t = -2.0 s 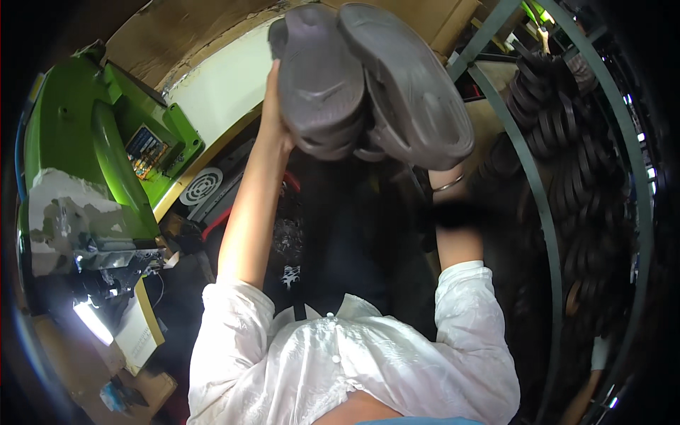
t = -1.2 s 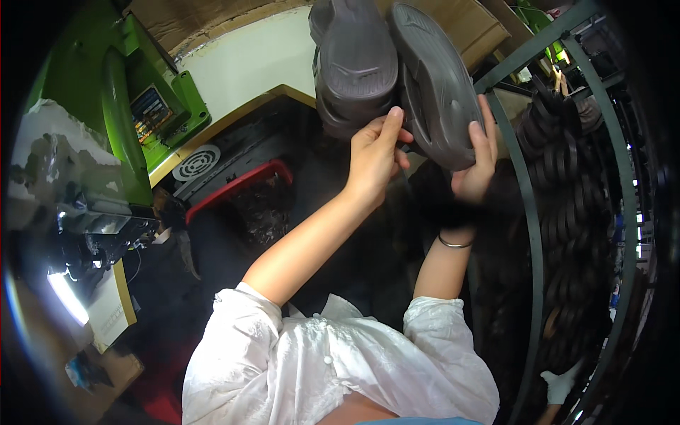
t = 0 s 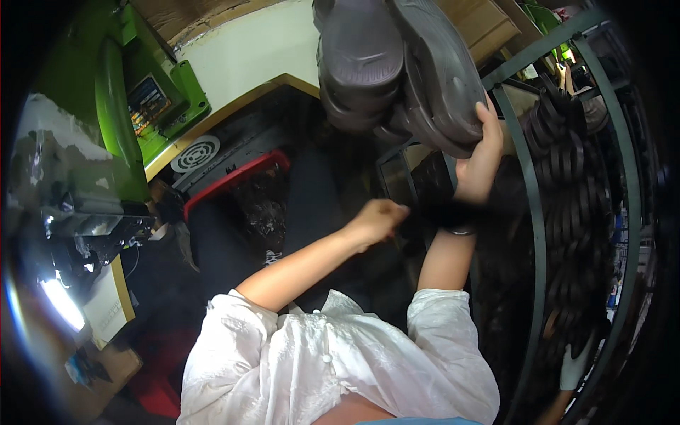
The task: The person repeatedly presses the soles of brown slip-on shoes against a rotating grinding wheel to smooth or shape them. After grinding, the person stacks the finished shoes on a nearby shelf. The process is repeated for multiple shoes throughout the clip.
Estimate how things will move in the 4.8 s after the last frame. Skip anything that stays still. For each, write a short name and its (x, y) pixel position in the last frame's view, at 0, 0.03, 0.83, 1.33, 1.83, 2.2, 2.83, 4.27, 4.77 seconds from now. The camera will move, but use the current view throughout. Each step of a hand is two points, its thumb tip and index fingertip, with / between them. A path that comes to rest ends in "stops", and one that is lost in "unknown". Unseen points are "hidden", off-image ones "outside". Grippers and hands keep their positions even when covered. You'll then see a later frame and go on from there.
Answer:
stack of brown shoe soles: (395, 69) (394, 70) (315, 54) (317, 88) (337, 220) (356, 258) (395, 259) (418, 286) (401, 304)
left hand: (401, 199)/(398, 210) (388, 194)/(388, 203) (311, 10)/(341, 20) (350, 115)/(360, 124) (366, 203)/(372, 213) (376, 226)/(383, 243) (365, 224)/(372, 236) (400, 266)/(393, 248) (420, 267)/(405, 250)
right hand: (491, 106)/(472, 83) (495, 105)/(471, 80) (444, 69)/(428, 56) (468, 151)/(441, 138) (472, 295)/(478, 272) (419, 306)/(422, 292) (588, 296)/(599, 280) (575, 310)/(585, 308) unknown

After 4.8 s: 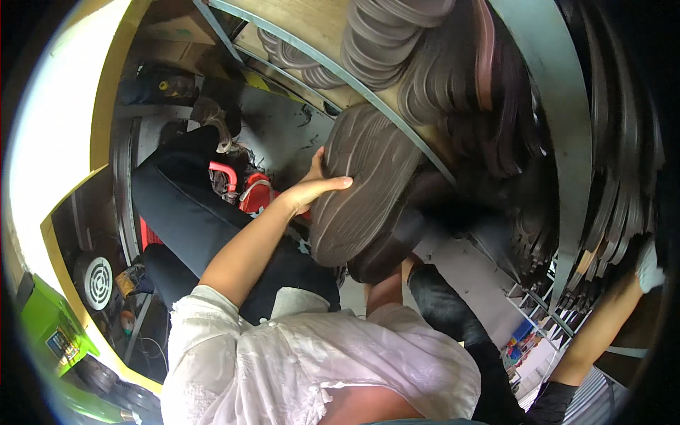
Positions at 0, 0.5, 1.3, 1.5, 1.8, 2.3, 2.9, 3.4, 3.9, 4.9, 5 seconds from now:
stack of brown shoe soles: (374, 197) (393, 168) (396, 143) (387, 131) (373, 116) (368, 154) hidden hidden hidden hidden hidden
brown shoe sole: hidden hidden hidden hidden hidden hidden hidden hidden outside (168, 355) (169, 357)
left hand: (348, 181)/(326, 150) (375, 98)/(375, 107) (360, 99)/(362, 107) (340, 123)/(337, 124) (164, 223)/(180, 197) (162, 314)/(166, 294) (169, 405)/(168, 415) outside outside (150, 396)/(145, 379) (151, 395)/(146, 380)

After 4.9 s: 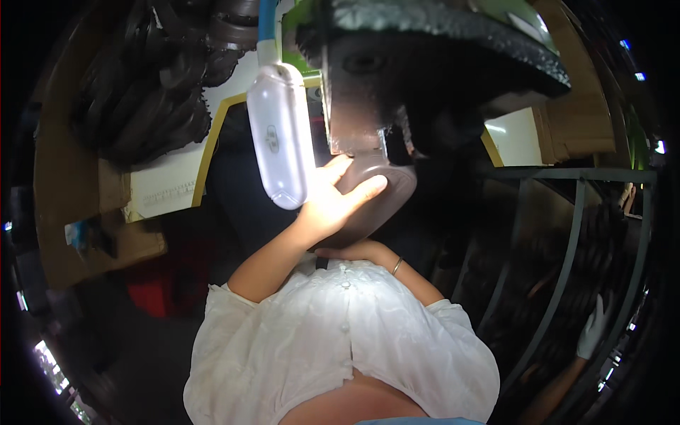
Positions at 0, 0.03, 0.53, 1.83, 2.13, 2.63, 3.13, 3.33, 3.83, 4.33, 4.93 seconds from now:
brown shoe sole: (370, 197) (366, 197) (402, 186) (313, 208) (335, 197) (376, 200) (405, 187) (385, 188) (365, 187) (322, 180) (327, 177)
left hand: (378, 181)/(370, 171) (374, 181)/(367, 171) (356, 194)/(353, 168) (250, 247)/(251, 222) (278, 243)/(272, 224) (382, 176)/(374, 156) (347, 190)/(346, 175) (333, 197)/(326, 173) (307, 208)/(303, 191) (212, 212)/(226, 203) (282, 215)/(286, 204)
right hand: (321, 254)/(318, 241) (322, 255)/(318, 241) (483, 214)/(480, 188) (410, 181)/(391, 170) (391, 175)/(384, 148) (385, 182)/(377, 143) (508, 181)/(504, 159) (507, 167)/(499, 143) (490, 148)/(478, 121) (376, 174)/(374, 144) (320, 179)/(356, 112)

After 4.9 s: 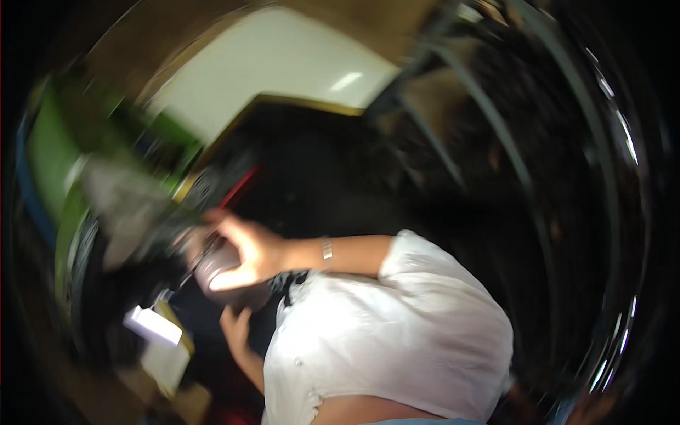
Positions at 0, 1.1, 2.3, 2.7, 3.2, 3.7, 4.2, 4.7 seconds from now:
brown shoe sole: (228, 276) (285, 237) (242, 141) stops
brown shoe sole: hidden hidden hidden hidden (287, 259) (281, 246) (289, 209) (255, 250)
left hand: (249, 309)/(245, 298) (254, 255)/(258, 261) unknown
right hand: (222, 286)/(202, 219) (351, 187)/(317, 151) (294, 145)/(295, 124) (270, 204)/(266, 200) (301, 275)/(282, 265) (323, 271)/(318, 257) (352, 111)/(337, 92) (309, 164)/(290, 149)

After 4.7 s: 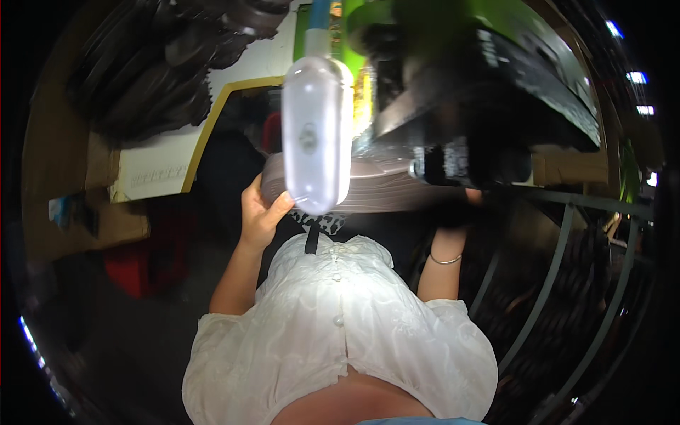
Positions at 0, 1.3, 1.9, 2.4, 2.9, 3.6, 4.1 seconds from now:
brown shoe sole: (372, 186) (410, 202) (394, 203) (383, 191) (372, 188) (322, 200) (378, 203)
left hand: (288, 195)/(285, 173) (374, 180)/(367, 174) (348, 193)/(347, 177) (324, 207)/(325, 195) (301, 211)/(307, 204) (272, 216)/(274, 203) (349, 197)/(335, 174)
right hand: (470, 183)/(466, 158) (377, 172)/(383, 132) (451, 230)/(448, 207) (500, 185)/(496, 161) (488, 173)/(478, 129) (363, 189)/(373, 155) (422, 185)/(416, 157)

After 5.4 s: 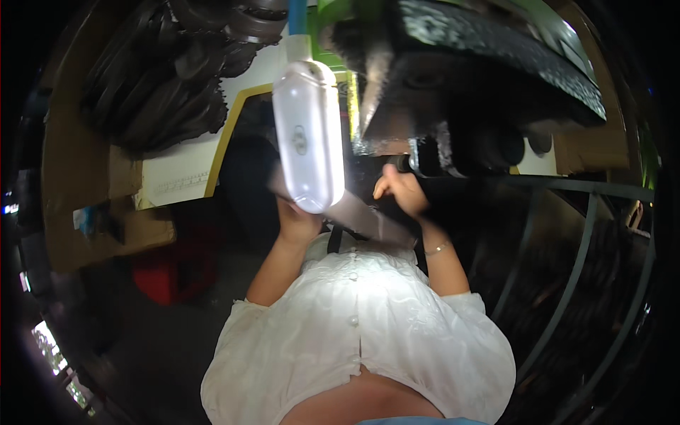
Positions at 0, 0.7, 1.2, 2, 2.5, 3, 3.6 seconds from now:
brown shoe sole: (351, 212) (387, 193) (612, 140) (555, 150) (555, 150) (555, 150) hidden
brown shoe sole: hidden hidden hidden (190, 6) (136, 214) (405, 191) (390, 201)
left hand: (299, 189)/(318, 182) (319, 215)/(315, 182) (369, 218)/(373, 195) (221, 24)/(186, 27) (125, 269)/(93, 313) (412, 204)/(402, 171) (368, 189)/(368, 171)
right hand: (388, 170)/(374, 183) (464, 159)/(475, 140) (509, 137)/(546, 136) (502, 134)/(504, 127) (399, 189)/(401, 176) (359, 235)/(356, 215) (397, 241)/(397, 228)

